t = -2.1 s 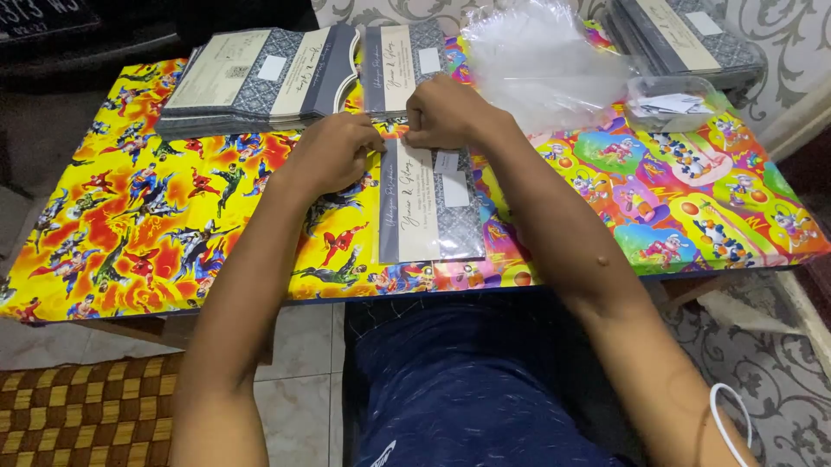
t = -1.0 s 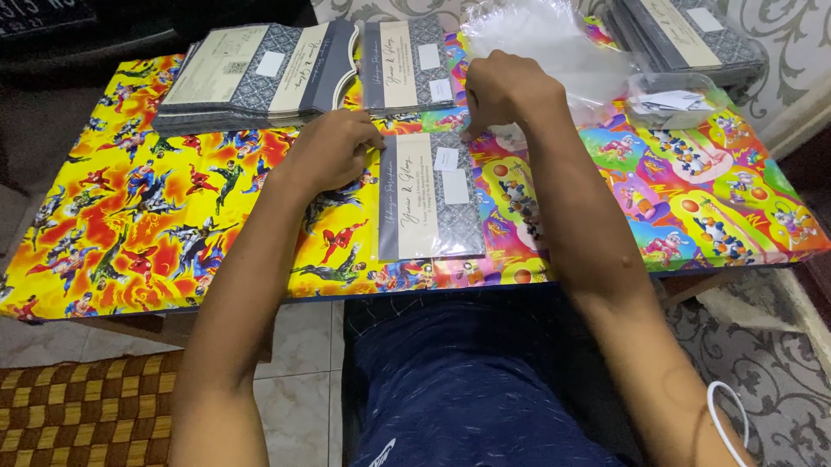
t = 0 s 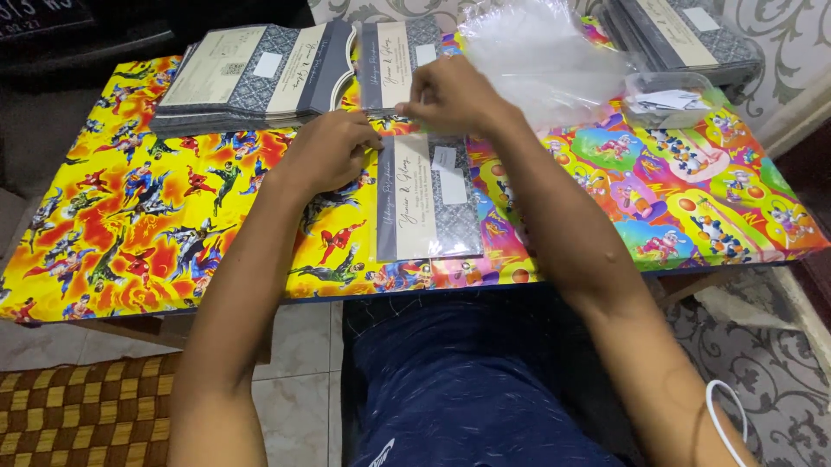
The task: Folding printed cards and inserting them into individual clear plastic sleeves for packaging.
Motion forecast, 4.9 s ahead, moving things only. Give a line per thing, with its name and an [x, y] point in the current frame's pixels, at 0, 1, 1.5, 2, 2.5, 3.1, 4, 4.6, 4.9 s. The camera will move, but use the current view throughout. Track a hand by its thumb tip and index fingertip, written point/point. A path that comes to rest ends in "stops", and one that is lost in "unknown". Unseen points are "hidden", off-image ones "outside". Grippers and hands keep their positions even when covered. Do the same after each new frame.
right hand: [396, 112]/[414, 111] [383, 138]/[396, 131] [379, 140]/[392, 133] [386, 138]/[398, 133] [383, 139]/[397, 136] [379, 138]/[392, 133] [378, 143]/[400, 129] [403, 139]/[427, 117] [433, 139]/[458, 112]

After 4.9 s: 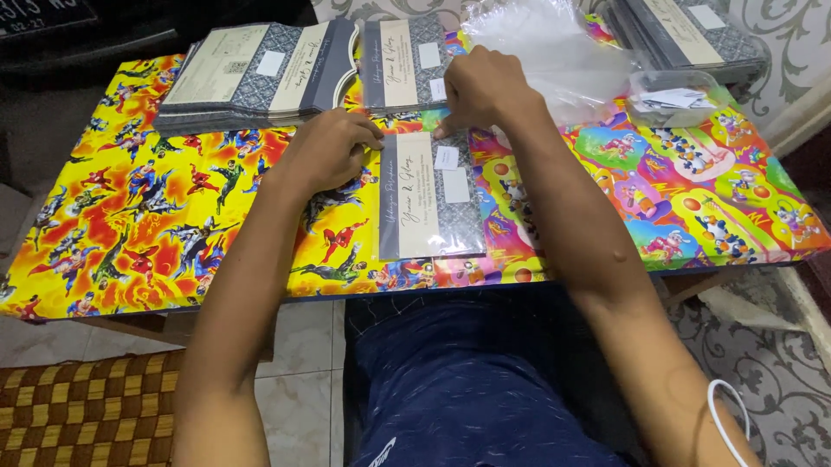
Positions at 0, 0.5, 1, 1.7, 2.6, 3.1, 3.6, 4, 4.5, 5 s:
invitation card in clear plastic sleeve: [431, 195] [430, 194] [431, 195] [430, 195] [430, 196] [430, 195] [430, 195] [430, 196] [429, 195] [411, 124]
left hand: [365, 148]/[382, 143] [365, 148]/[382, 143] [366, 150]/[382, 142] [363, 150]/[382, 143] [365, 152]/[381, 142] [365, 152]/[382, 142] [374, 156]/[383, 144] [403, 169]/[385, 141] [410, 179]/[392, 129] [378, 79]/[364, 43]
right hand: [435, 138]/[461, 111] [444, 125]/[471, 107] [375, 132]/[403, 110] [381, 141]/[404, 117] [399, 142]/[426, 119] [423, 141]/[449, 118] [470, 139]/[478, 128] [438, 170]/[441, 124] [438, 170]/[442, 124] [432, 102]/[451, 50]

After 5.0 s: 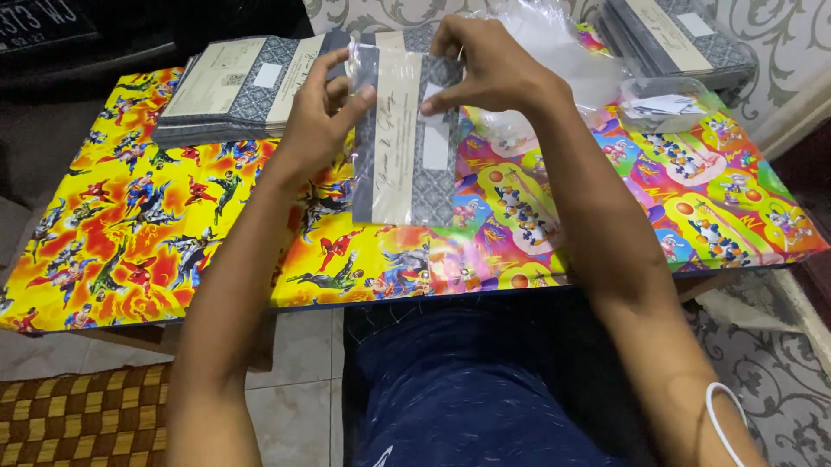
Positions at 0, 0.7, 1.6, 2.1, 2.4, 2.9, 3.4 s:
invitation card in clear plastic sleeve: [405, 134] [420, 94] [391, 90] [412, 91] [400, 85] [386, 76] [399, 85]
left hand: [372, 90]/[358, 55] [385, 87]/[383, 69] [369, 77]/[366, 57] [380, 86]/[378, 64] [385, 80]/[366, 67] [367, 67]/[360, 61] [369, 71]/[359, 48]
right hand: [426, 111]/[443, 60] [447, 44]/[461, 18] [443, 54]/[443, 55] [461, 31]/[460, 48] [456, 32]/[462, 57] [436, 59]/[444, 43] [444, 73]/[439, 71]

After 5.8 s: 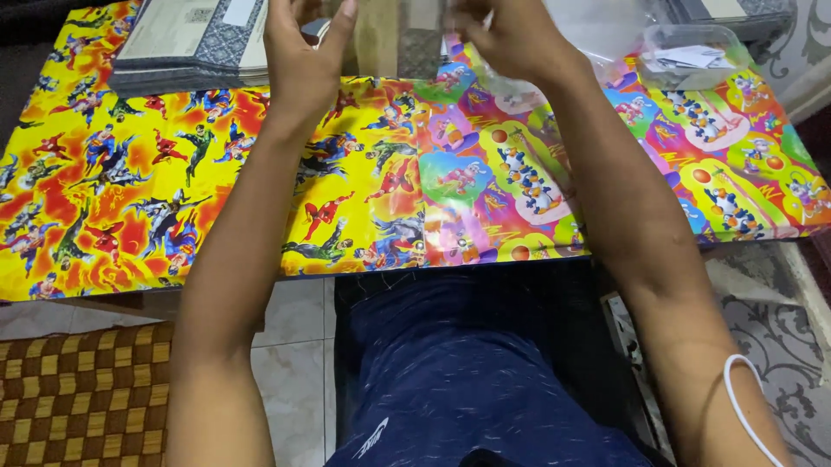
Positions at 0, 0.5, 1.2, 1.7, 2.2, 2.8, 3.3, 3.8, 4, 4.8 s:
left hand: [348, 5]/outside [359, 11]/outside [353, 14]/outside [345, 8]/outside [336, 2]/outside [374, 64]/[357, 41] [349, 6]/outside [378, 48]/[351, 1] [387, 59]/[356, 5] [378, 56]/[362, 36]

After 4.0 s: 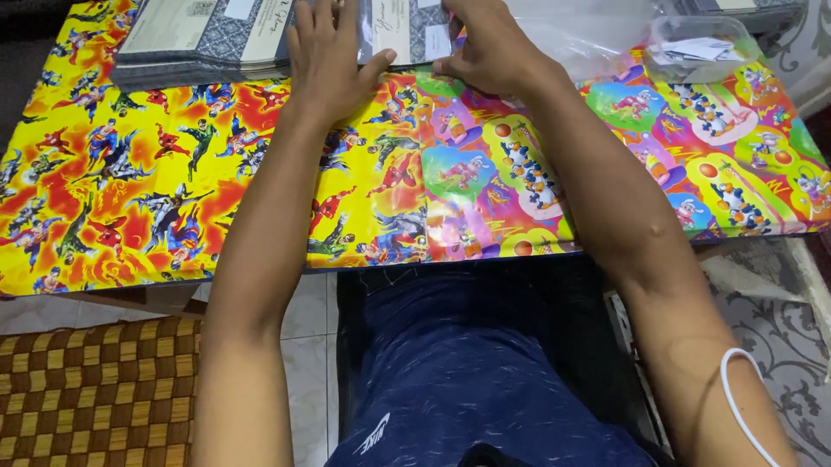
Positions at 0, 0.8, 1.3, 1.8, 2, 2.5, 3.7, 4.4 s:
cream and gray foldable invitation card: [225, 18] [225, 18] [225, 18] [225, 18] [225, 18] outside outside [340, 15]
left hand: [390, 52]/outside [381, 49]/[365, 29] [378, 41]/[364, 30] [343, 25]/outside [317, 63]/[284, 10] [310, 62]/[293, 30] outside outside
right hand: [436, 66]/[436, 23] [436, 54]/[444, 26] [432, 47]/[441, 36] [430, 49]/[438, 39] [437, 45]/[440, 37] [432, 43]/[436, 39] [422, 25]/outside outside

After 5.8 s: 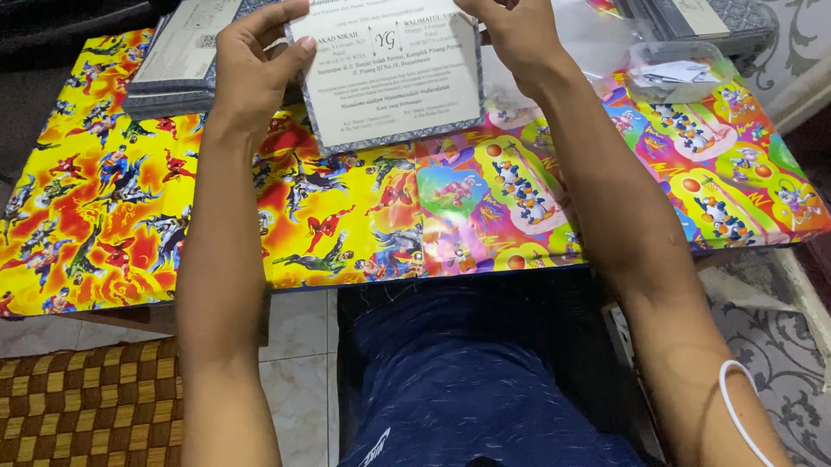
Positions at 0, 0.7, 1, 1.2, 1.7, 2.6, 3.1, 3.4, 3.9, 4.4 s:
cream and gray foldable invitation card: [387, 32] [392, 35] [393, 39] [396, 56] [404, 75] [394, 53] [392, 44] [393, 51] [392, 76] [396, 94]
left hand: [316, 44]/[307, 10] [340, 75]/[316, 14] [331, 63]/[318, 23] [308, 62]/[325, 33] [324, 90]/[326, 41] [330, 70]/[316, 44] [329, 71]/[318, 35] [330, 83]/[323, 51] [328, 81]/[295, 4] [347, 116]/[324, 68]
right hand: outside [436, 45]/[457, 5] [439, 39]/[457, 7] [457, 22]/[476, 14] [494, 54]/[463, 20] [480, 81]/[466, 71] [477, 81]/[464, 70] [471, 60]/[462, 3] [465, 78]/[473, 64] [456, 96]/[479, 72]

